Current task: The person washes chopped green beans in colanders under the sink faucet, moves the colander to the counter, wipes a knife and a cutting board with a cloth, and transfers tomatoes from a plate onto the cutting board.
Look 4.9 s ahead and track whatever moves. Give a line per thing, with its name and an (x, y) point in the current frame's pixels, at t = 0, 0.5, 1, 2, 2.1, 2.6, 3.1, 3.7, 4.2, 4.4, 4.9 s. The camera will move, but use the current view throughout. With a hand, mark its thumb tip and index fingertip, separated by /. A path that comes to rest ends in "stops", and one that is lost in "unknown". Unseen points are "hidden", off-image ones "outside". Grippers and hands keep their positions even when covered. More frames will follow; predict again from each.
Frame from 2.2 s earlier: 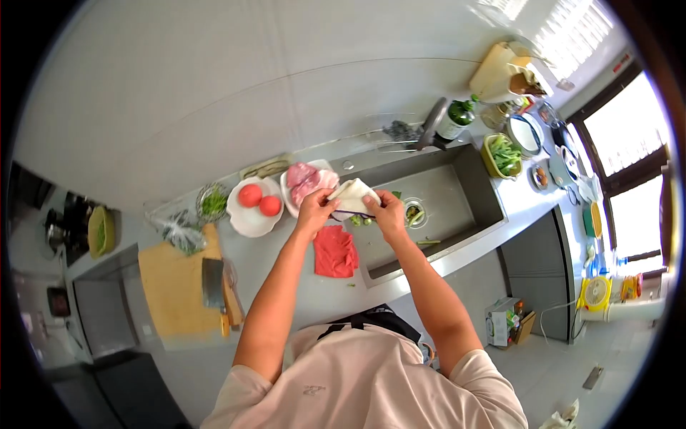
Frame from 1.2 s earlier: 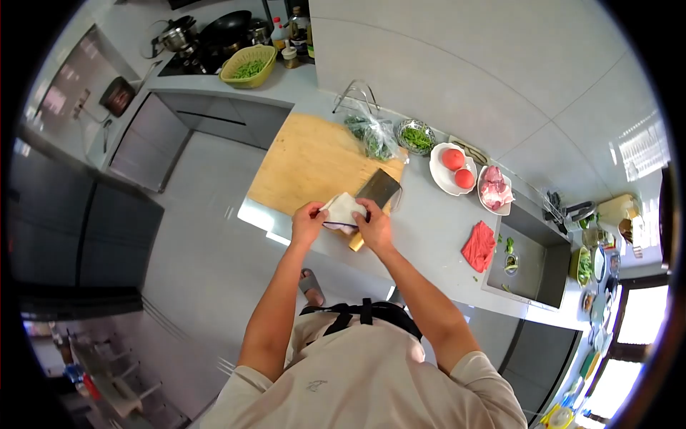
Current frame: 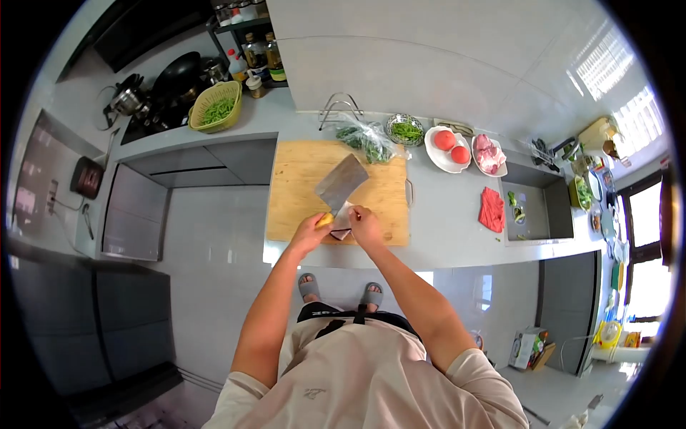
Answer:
white cloth with dark trim: (343, 221) (353, 200) (358, 192) (359, 184) (346, 175) (323, 188) (314, 198) (362, 181) (384, 176) (365, 186) (384, 209)
cleaver with wooden handle: (339, 187) (311, 193) (316, 202) (315, 186) (314, 187) (319, 173) (289, 174) (305, 176) (315, 172) stops
left hand: (333, 224)/(330, 219) (288, 221)/(287, 214) (289, 226)/(290, 218) (276, 201)/(286, 212) (278, 200)/(288, 211) (284, 190)/(296, 199) (263, 192)/(275, 200) (277, 188)/(290, 197) (296, 190)/(295, 189) (326, 201)/(331, 194) (357, 220)/(364, 211)
right hand: (346, 216)/(350, 209) (349, 208)/(355, 195) (357, 198)/(363, 186) (357, 192)/(365, 182) (346, 186)/(353, 175) (324, 201)/(327, 189) (322, 210)/(319, 199) (359, 194)/(362, 181) (384, 187)/(388, 175) (368, 198)/(369, 186) (387, 224)/(388, 210)

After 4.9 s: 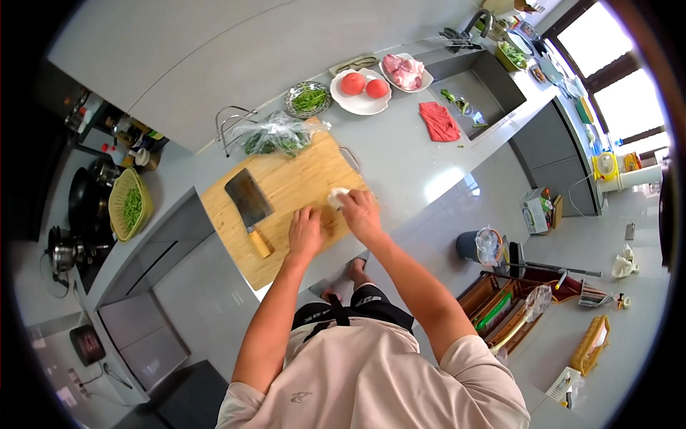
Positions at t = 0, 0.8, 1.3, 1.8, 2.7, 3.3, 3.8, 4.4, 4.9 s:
white cloth with dark trim: (337, 197) (322, 165) (386, 143) (448, 118) (456, 52) (450, 42) stops
left hand: (318, 222)/(319, 209) (321, 207)/(321, 196) (373, 155)/(370, 152) (435, 118)/(432, 115) (444, 49)/(440, 45) (440, 37)/(432, 34) (437, 62)/(427, 59) (403, 143)/(393, 138) (389, 164)/(383, 159)
right hand: (349, 208)/(341, 195) (331, 173)/(326, 160) (401, 142)/(392, 139) (457, 122)/(455, 116) (465, 60)/(466, 57) (459, 47)/(462, 48) (446, 68)/(446, 68) (423, 122)/(421, 118) (418, 142)/(415, 137)

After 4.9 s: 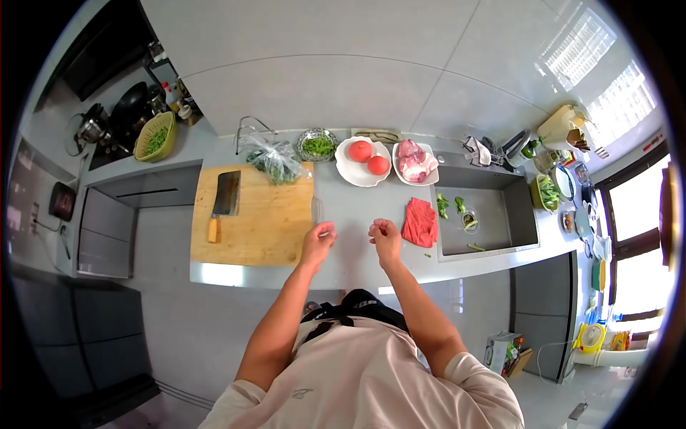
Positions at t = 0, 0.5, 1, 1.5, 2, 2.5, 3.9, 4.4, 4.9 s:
red tomato: (360, 151) (360, 151) (357, 151) (315, 185) (286, 202) (269, 206) stops
left hand: (333, 232)/(334, 226) (342, 187)/(337, 180) (341, 177)/(331, 168) (300, 197)/(298, 183) (274, 214)/(275, 201) (343, 183)/(347, 171) (252, 219)/(251, 205) (295, 191)/(296, 178) (342, 172)/(337, 169)
right hand: (374, 228)/(375, 223) (373, 167)/(374, 147) (361, 159)/(363, 138) (316, 196)/(317, 170) (282, 213)/(287, 187) (372, 180)/(380, 162) (260, 214)/(257, 193) (326, 187)/(334, 176) (381, 177)/(388, 175)

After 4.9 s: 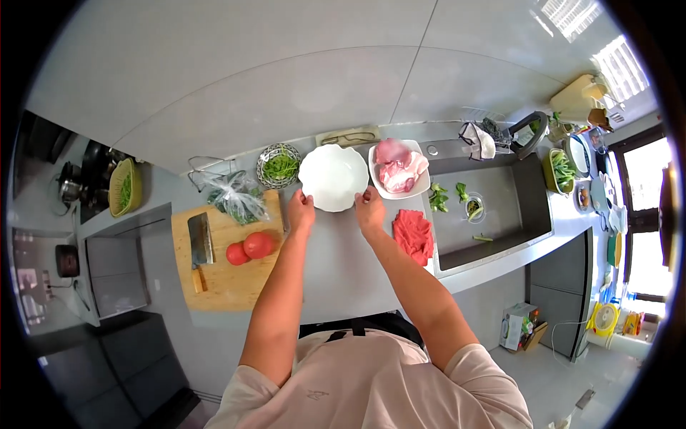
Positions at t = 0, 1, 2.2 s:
white scalloped plate: (333, 178) (463, 219) (455, 222)
left hand: (311, 195)/(306, 191) (428, 230)/(425, 218) (425, 242)/(419, 233)
right hand: (357, 195)/(366, 190) (479, 238)/(485, 232) (476, 225)/(480, 221)

